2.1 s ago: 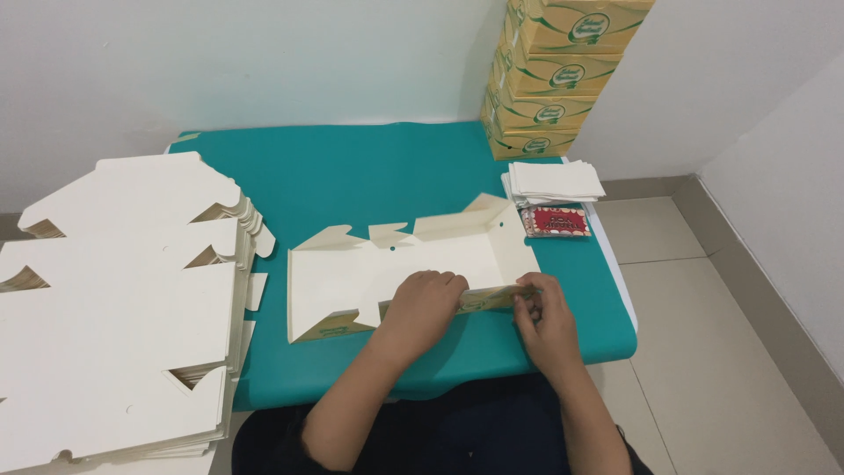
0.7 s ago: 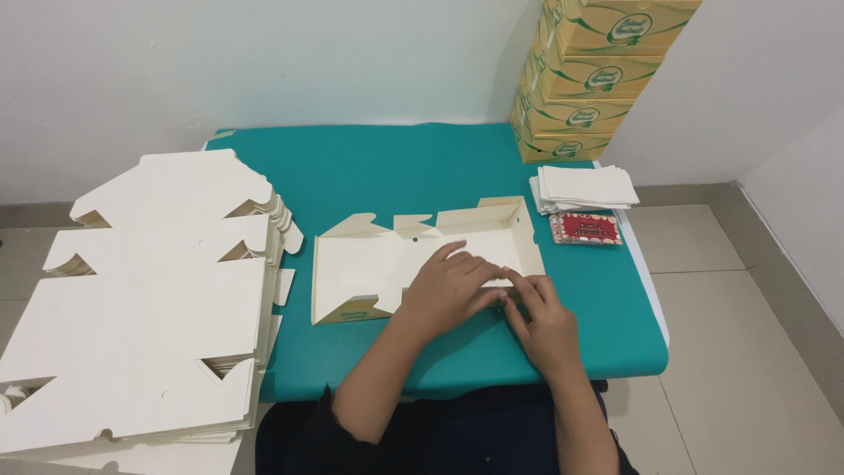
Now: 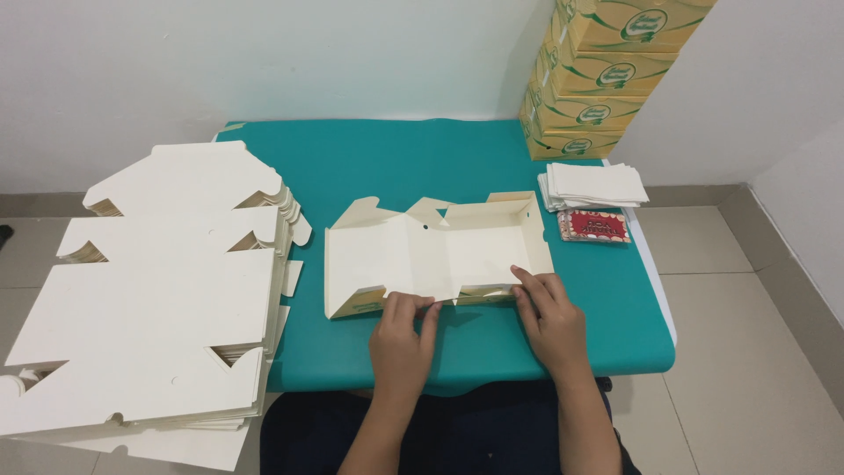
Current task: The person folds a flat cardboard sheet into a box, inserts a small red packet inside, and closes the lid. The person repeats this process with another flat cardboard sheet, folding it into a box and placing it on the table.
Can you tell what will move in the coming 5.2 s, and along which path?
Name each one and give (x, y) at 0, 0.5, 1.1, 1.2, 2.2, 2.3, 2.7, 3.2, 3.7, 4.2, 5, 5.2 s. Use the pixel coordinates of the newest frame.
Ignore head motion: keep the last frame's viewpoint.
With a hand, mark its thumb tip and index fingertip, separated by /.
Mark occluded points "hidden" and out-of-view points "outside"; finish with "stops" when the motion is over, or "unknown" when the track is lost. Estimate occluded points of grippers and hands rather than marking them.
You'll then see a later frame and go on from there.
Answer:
yellow and white cardboard snack box: (448, 257) (460, 250) (464, 250) (465, 248) (443, 241) (443, 251) (444, 259) (457, 233) (461, 235) stops
left hand: (436, 306)/(432, 306) (475, 287)/(472, 290) (489, 292)/(491, 291) (489, 293)/(490, 290) (422, 290)/(417, 264) (435, 307)/(429, 278) (430, 332)/(435, 332) (406, 267)/(398, 238) (422, 294)/(421, 286) (430, 288)/(421, 282) (431, 285)/(430, 281) (431, 285)/(429, 282)
right hand: (517, 292)/(513, 270) (517, 290)/(512, 271) (518, 290)/(510, 274) (511, 295)/(509, 278) (485, 330)/(476, 298) (462, 353)/(447, 320) (533, 290)/(512, 279) (461, 289)/(459, 278) (464, 283)/(457, 272) (461, 287)/(454, 278) (462, 283)/(457, 272) (462, 284)/(452, 268)

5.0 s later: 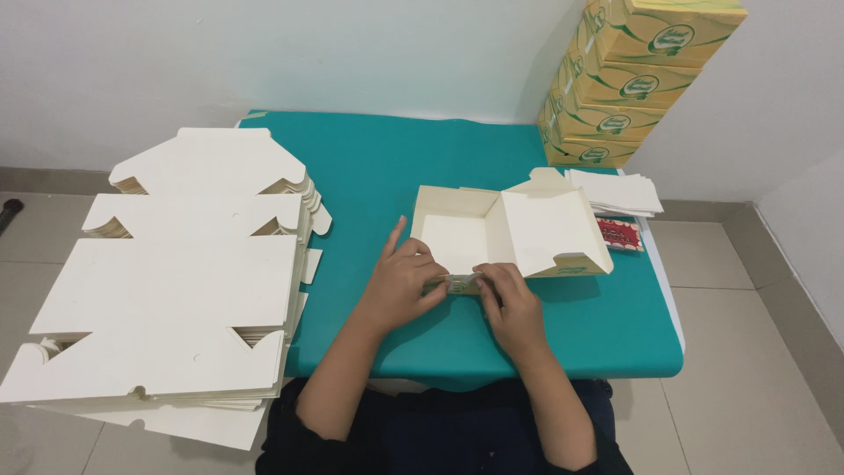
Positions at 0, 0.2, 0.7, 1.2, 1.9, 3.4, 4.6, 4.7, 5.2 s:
yellow and white cardboard snack box: (488, 235) (487, 235) (489, 237) (481, 233) (477, 232) (477, 232) (451, 246) stops
left hand: (450, 282)/(448, 277) (450, 282)/(448, 279) (457, 287)/(453, 283) (451, 278)/(441, 273) (442, 272)/(427, 278) (456, 273)/(449, 248) (405, 236)/(413, 250) (408, 236)/(414, 248) (412, 234)/(419, 232)
right hand: (480, 281)/(476, 270) (479, 282)/(472, 265) (481, 285)/(458, 272) (476, 284)/(467, 263) (477, 283)/(466, 267) (472, 286)/(467, 277) (614, 254)/(612, 233) (608, 250)/(601, 234) (609, 249)/(607, 243)

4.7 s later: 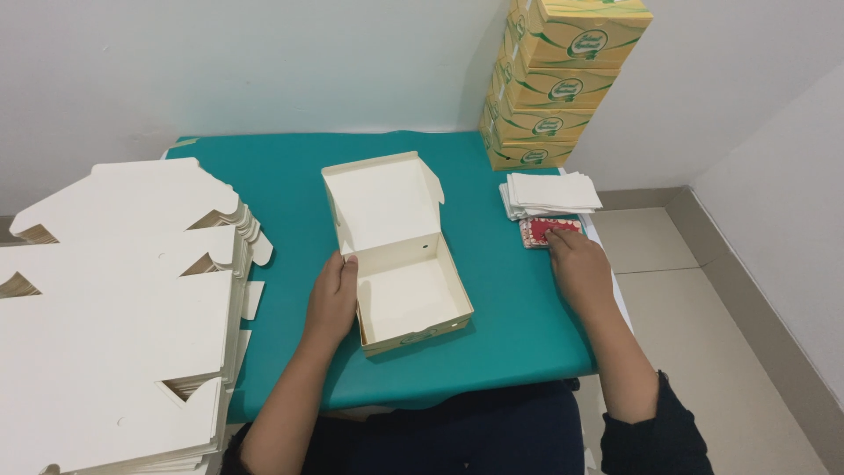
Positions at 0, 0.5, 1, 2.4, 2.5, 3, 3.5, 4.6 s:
red thank-you card: (550, 231) (550, 231) (556, 233) (402, 321) stops
white folded napkin: (554, 190) (554, 190) (554, 190) (548, 189) (548, 187) (548, 186) (541, 154) (403, 290)
left hand: (351, 259)/(361, 270) (355, 258)/(365, 253) (353, 260)/(365, 257) (360, 261)/(371, 258) (361, 261)/(372, 264) (360, 260)/(371, 256) (359, 262)/(371, 261) (355, 252)/(363, 238)
right hand: (556, 250)/(548, 235) (557, 249)/(555, 243) (562, 250)/(554, 239) (525, 208)/(528, 201) (534, 203)/(541, 188) (535, 196)/(536, 193) (556, 166)/(553, 163) (486, 213)/(476, 218)

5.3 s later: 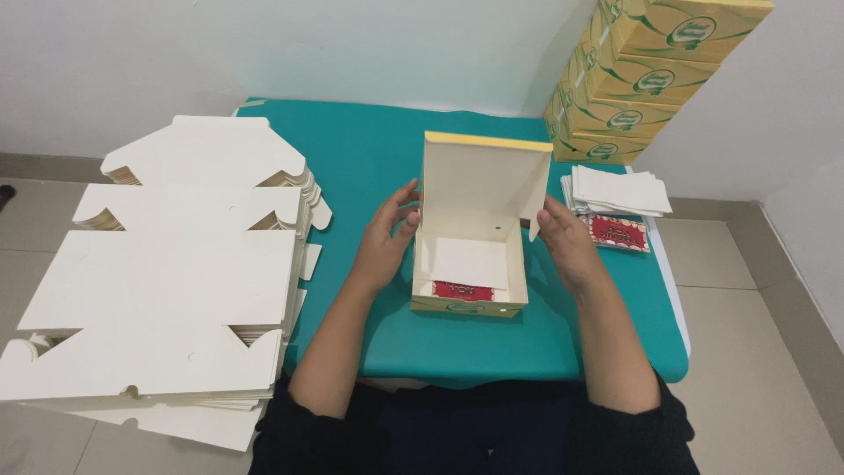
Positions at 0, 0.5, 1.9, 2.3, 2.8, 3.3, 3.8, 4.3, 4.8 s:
yellow and white cardboard snack box: (472, 240) (473, 250) (473, 257) (473, 261) (471, 258) (469, 254) (468, 262) (472, 265) (473, 267)
left hand: (419, 211)/(414, 182) (435, 226)/(427, 186) (427, 238)/(426, 190) (419, 248)/(430, 185) (413, 259)/(416, 232) (401, 246)/(398, 244) (395, 247)/(397, 251) (396, 258)/(393, 260) (397, 260)/(391, 260)
right hand: (539, 211)/(531, 187) (521, 249)/(527, 206) (525, 257)/(523, 217) (522, 261)/(519, 216) (518, 259)/(517, 214) (516, 259)/(517, 212) (518, 262)/(516, 215) stops

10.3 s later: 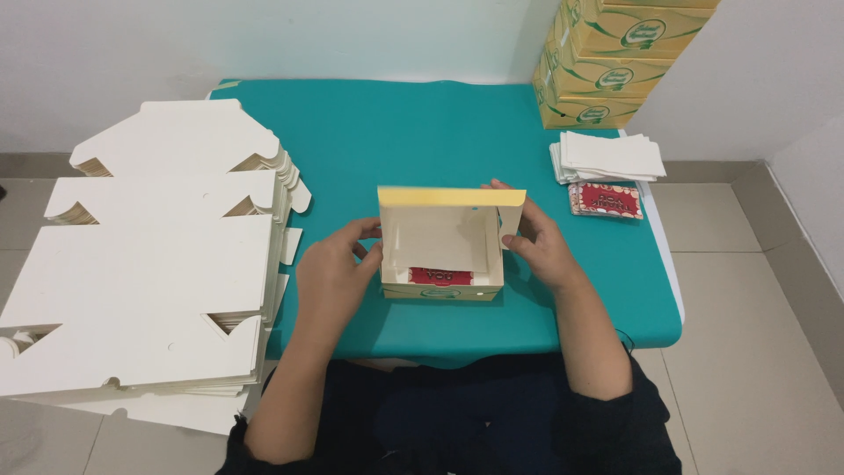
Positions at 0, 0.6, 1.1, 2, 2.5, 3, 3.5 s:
left hand: (374, 247)/(379, 223) (373, 250)/(372, 199) (385, 251)/(384, 235) (388, 241)/(399, 201) (399, 275)/(408, 244) (393, 277)/(406, 251) (398, 277)/(404, 263)
right hand: (495, 239)/(491, 192) (494, 239)/(492, 188) (494, 238)/(493, 190) (499, 244)/(486, 185) (505, 269)/(499, 247) (505, 269)/(499, 252) (505, 267)/(497, 259)

